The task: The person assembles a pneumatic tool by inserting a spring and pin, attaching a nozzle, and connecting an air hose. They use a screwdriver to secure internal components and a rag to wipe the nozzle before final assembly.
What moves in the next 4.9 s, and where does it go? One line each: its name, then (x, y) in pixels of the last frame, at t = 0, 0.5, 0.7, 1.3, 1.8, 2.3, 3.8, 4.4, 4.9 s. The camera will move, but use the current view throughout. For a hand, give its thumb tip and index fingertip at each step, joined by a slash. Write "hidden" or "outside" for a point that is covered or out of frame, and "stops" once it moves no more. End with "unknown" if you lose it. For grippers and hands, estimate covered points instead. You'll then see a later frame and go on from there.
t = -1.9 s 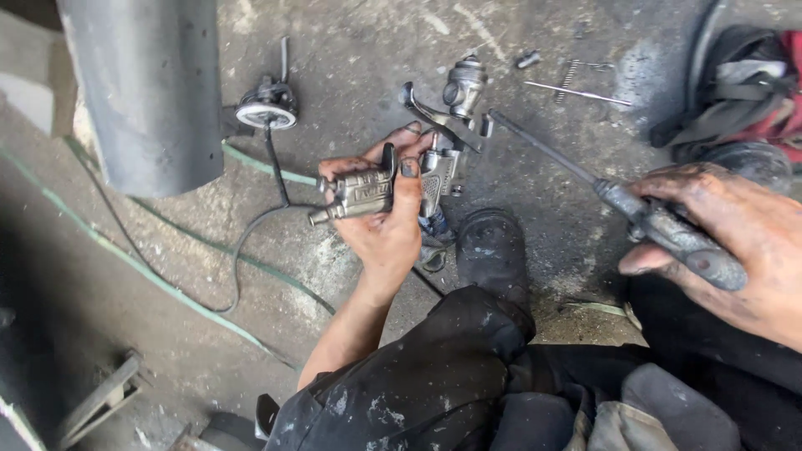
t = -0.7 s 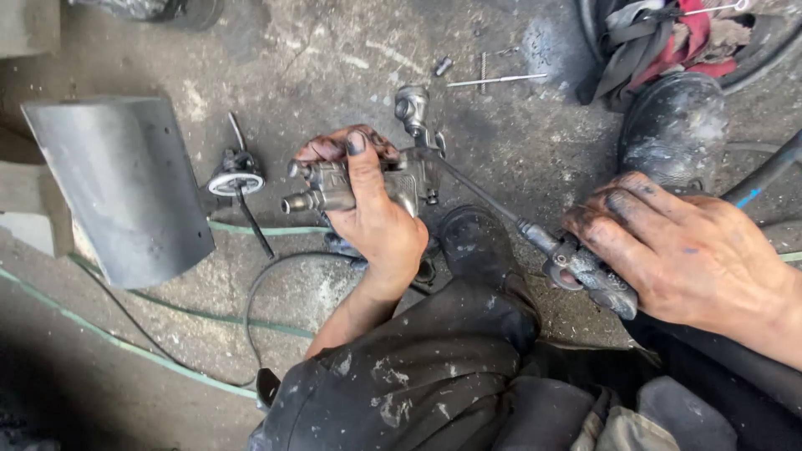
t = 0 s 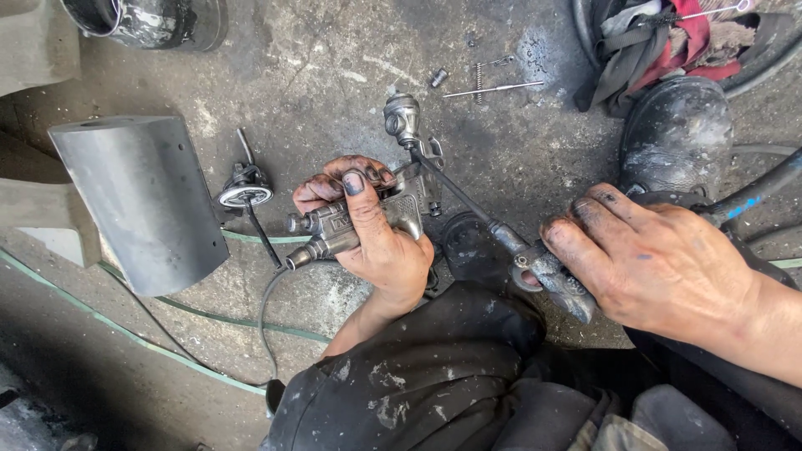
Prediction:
silver metal spray gun: (399, 200) (405, 198) (412, 197) (422, 196) (396, 199) (409, 158) (355, 187) (393, 167) (416, 143)
air blow gun with long nozzle and hose: (539, 266) (540, 261) (541, 258) (539, 251) (747, 223) (692, 224) (692, 224) hidden hidden
thin metal needle pin: (494, 89) (494, 89) (494, 89) (494, 89) (494, 89) (494, 89) (472, 86) (451, 177) (481, 149)
left hand: (357, 181)/(351, 192) (371, 182)/(356, 195) (384, 179)/(368, 190) (405, 180)/(384, 188) (348, 202)/(354, 181) (341, 189)/(347, 174) (391, 201)/(390, 192) (443, 211)/(435, 183) (459, 202)/(443, 198)
right hand: (574, 243)/(563, 219) (574, 242)/(563, 218) (576, 241)/(566, 222) (580, 245)/(554, 217) (738, 245)/(736, 191) (577, 132)/(556, 85) (503, 109)/(505, 100) (470, 187)/(468, 171) (514, 151)/(514, 149)

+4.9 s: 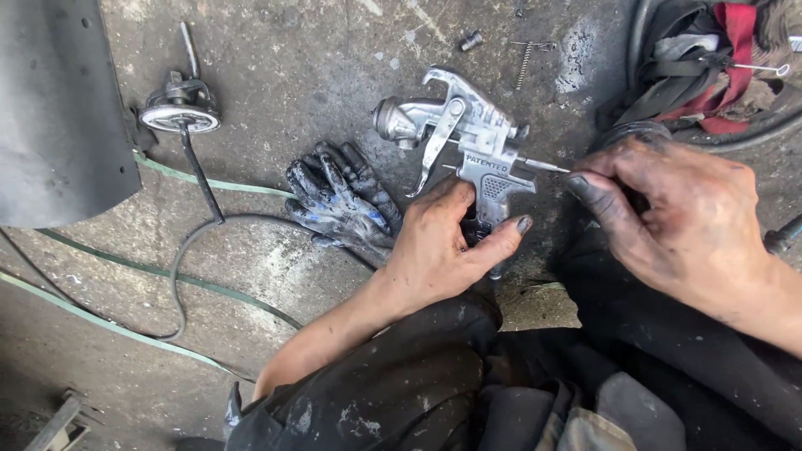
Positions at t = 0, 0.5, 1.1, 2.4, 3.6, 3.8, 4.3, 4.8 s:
silver metal spray gun: (474, 140) (482, 141) (479, 143) (521, 172) (504, 152) (531, 168) (542, 177) (518, 166)
thin metal needle pin: (549, 167) (556, 175) (551, 180) (563, 209) (549, 198) hidden hidden hidden
left hand: (516, 231)/(491, 216) (516, 234)/(503, 209) (515, 232)/(497, 215) (500, 234)/(486, 227) (507, 218)/(488, 202) (524, 231)/(498, 208) (530, 245)/(510, 214) (497, 223)/(478, 197)
right hand: (589, 181)/(592, 179) (576, 207)/(562, 161) (594, 192)/(590, 182) (577, 235)/(572, 214) (576, 214)/(572, 230) (572, 207)/(572, 219) (556, 215)/(595, 205) (556, 208)/(554, 197)

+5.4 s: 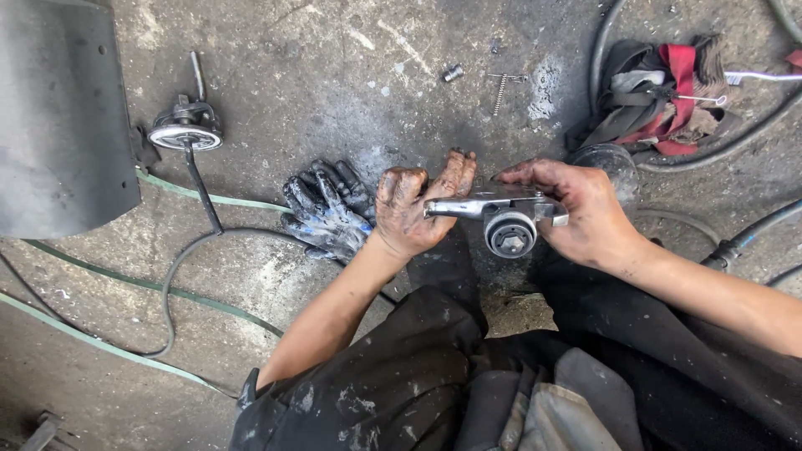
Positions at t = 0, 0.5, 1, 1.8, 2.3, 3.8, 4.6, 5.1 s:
silver metal spray gun: (504, 215) (501, 211) (505, 188) (516, 192) (527, 210) (503, 176) (426, 202) (395, 180)
small coil spring: (499, 95) (499, 95) (499, 95) (499, 95) (499, 95) (499, 95) (499, 95) (487, 118)
left hand: (460, 183)/(467, 165) (458, 178)/(464, 166) (456, 189)/(463, 179) (494, 234)/(513, 208) (509, 258)/(528, 247) (504, 241)/(510, 241) (461, 260)/(478, 232) (431, 213)/(433, 207)
right hand: (517, 203)/(506, 184) (516, 206)/(507, 188) (508, 202)/(506, 192) (539, 209)/(527, 201) (558, 212)/(526, 201) (551, 220)/(538, 138) (537, 135)/(525, 114) (495, 93)/(480, 80)

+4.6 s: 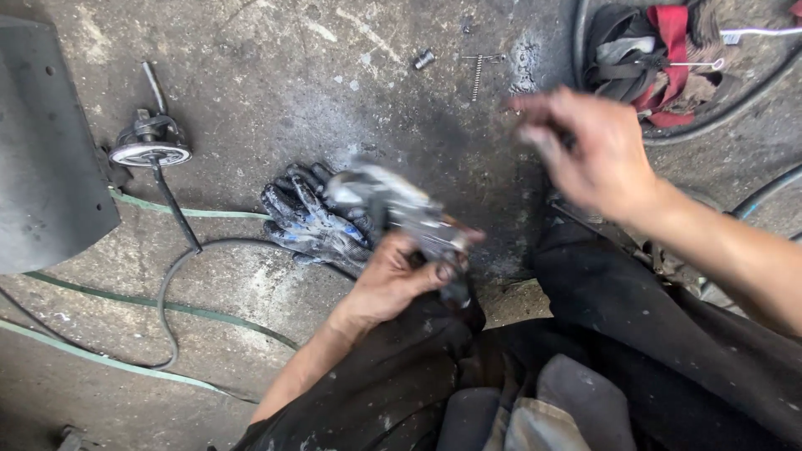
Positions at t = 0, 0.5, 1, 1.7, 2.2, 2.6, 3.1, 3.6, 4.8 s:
silver metal spray gun: (411, 215) (377, 193) (384, 179) (398, 170) (406, 171) (404, 175) (362, 178) (359, 171) (409, 177)
small coil spring: (476, 79) (468, 113) (457, 153) (456, 173) (452, 177) (446, 179) (388, 167) (397, 168) hidden
small metal screw knob: (424, 59) (424, 59) (424, 59) (424, 59) (424, 59) (424, 59) (435, 70) (501, 142) (466, 189)
left hand: (450, 276)/(467, 244) (418, 226)/(419, 219) (435, 224)/(435, 219) (456, 228)/(454, 222) (466, 231)/(463, 220) (459, 237)/(457, 233) (416, 224)/(418, 227) (423, 222)/(418, 223) (469, 241)/(443, 245)
right hand: (527, 133)/(513, 112) (482, 86)/(465, 72) (488, 154)/(477, 141) (484, 184)/(493, 177) (486, 186)/(471, 163) (474, 156)/(472, 154) (450, 59)/(444, 50) (522, 141)/(506, 122) (483, 193)/(482, 171)

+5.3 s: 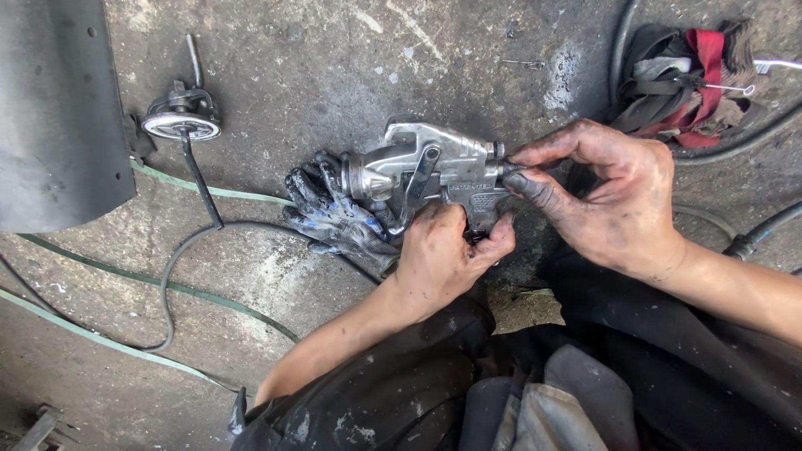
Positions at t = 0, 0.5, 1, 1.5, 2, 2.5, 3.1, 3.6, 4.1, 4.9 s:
silver metal spray gun: (449, 169) (446, 170) (447, 171) (450, 174) (451, 161) (457, 174) (443, 159) (447, 156) (449, 153) (449, 147)
left hand: (500, 228)/(475, 234) (502, 220)/(469, 237) (502, 216)/(478, 219) (510, 218)/(477, 229) (505, 221)/(476, 230) (508, 220)/(479, 226) (503, 219)/(475, 223) (503, 219)/(476, 224) (503, 220)/(479, 221) (498, 216)/(485, 208)
right hand: (518, 181)/(524, 162) (512, 172)/(523, 155) (512, 166)/(521, 150) (516, 157)/(519, 172) (520, 169)/(509, 137) (513, 159)/(510, 165) (512, 166)/(507, 133) (510, 160)/(505, 147) (512, 152)/(516, 140) (510, 156)/(515, 134)

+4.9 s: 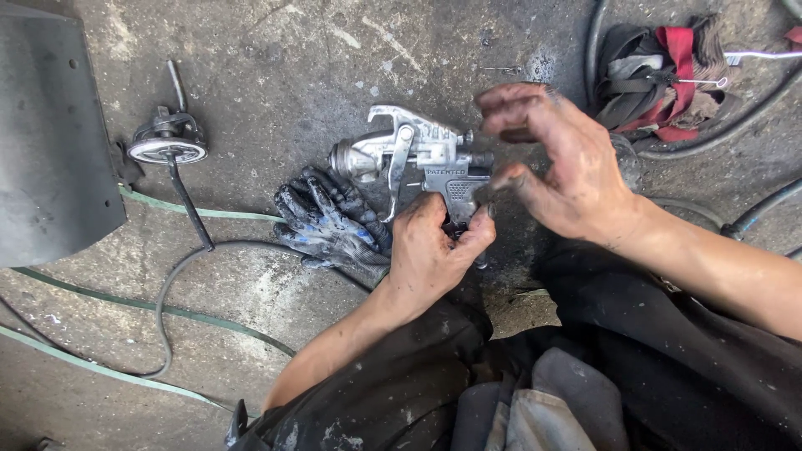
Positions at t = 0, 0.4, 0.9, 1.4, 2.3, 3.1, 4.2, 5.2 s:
silver metal spray gun: (429, 153) (443, 152) (444, 155) (443, 153) (514, 132) (545, 167) (543, 167) (562, 180)
small metal screw knob: (481, 160) (484, 160) (488, 160) (492, 161) (565, 144) (603, 166) (595, 167) hidden
left hand: (482, 218)/(468, 210) (487, 218)/(466, 220) (488, 218)/(471, 211) (489, 221)/(473, 212) (528, 258)/(499, 200) (439, 195)/(426, 166) (443, 189)/(421, 173) (494, 225)/(476, 169)
right hand: (487, 158)/(491, 136) (491, 150)/(501, 162) (489, 158)/(498, 163) (497, 163)/(498, 161) (499, 191)/(468, 154) (543, 236)/(489, 220) (553, 212)/(530, 234) (631, 188)/(535, 232)

